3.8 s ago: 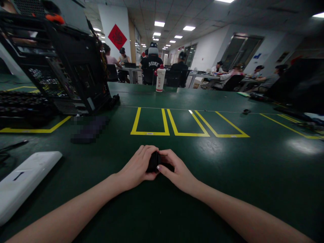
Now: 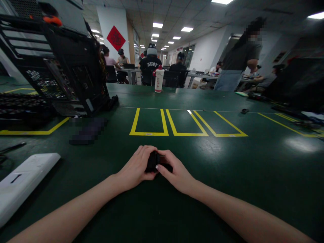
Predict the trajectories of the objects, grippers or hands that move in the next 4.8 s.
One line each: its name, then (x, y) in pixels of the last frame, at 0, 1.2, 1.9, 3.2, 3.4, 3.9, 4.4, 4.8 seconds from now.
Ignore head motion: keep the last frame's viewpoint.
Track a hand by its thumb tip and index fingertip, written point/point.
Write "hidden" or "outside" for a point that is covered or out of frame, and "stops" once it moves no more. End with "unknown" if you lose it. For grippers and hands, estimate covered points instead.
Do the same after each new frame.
right hand: (159, 167)/(155, 153) (162, 164)/(162, 152) (157, 166)/(156, 156) (157, 173)/(157, 161) (159, 166)/(158, 161) (158, 166)/(159, 161) (158, 172)/(158, 160) (157, 167)/(155, 159)

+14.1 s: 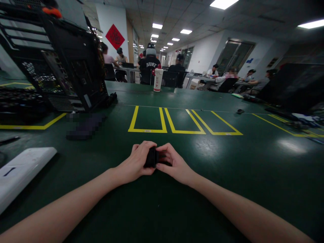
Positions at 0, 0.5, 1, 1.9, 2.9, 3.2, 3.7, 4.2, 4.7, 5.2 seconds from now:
right hand: (157, 166)/(156, 152) (157, 166)/(156, 152) (157, 166)/(157, 153) (158, 160)/(156, 150) (158, 163)/(156, 151) (159, 166)/(158, 157) (156, 164)/(157, 152) (156, 163)/(156, 155) (158, 159)/(156, 155) (159, 155)/(157, 152)

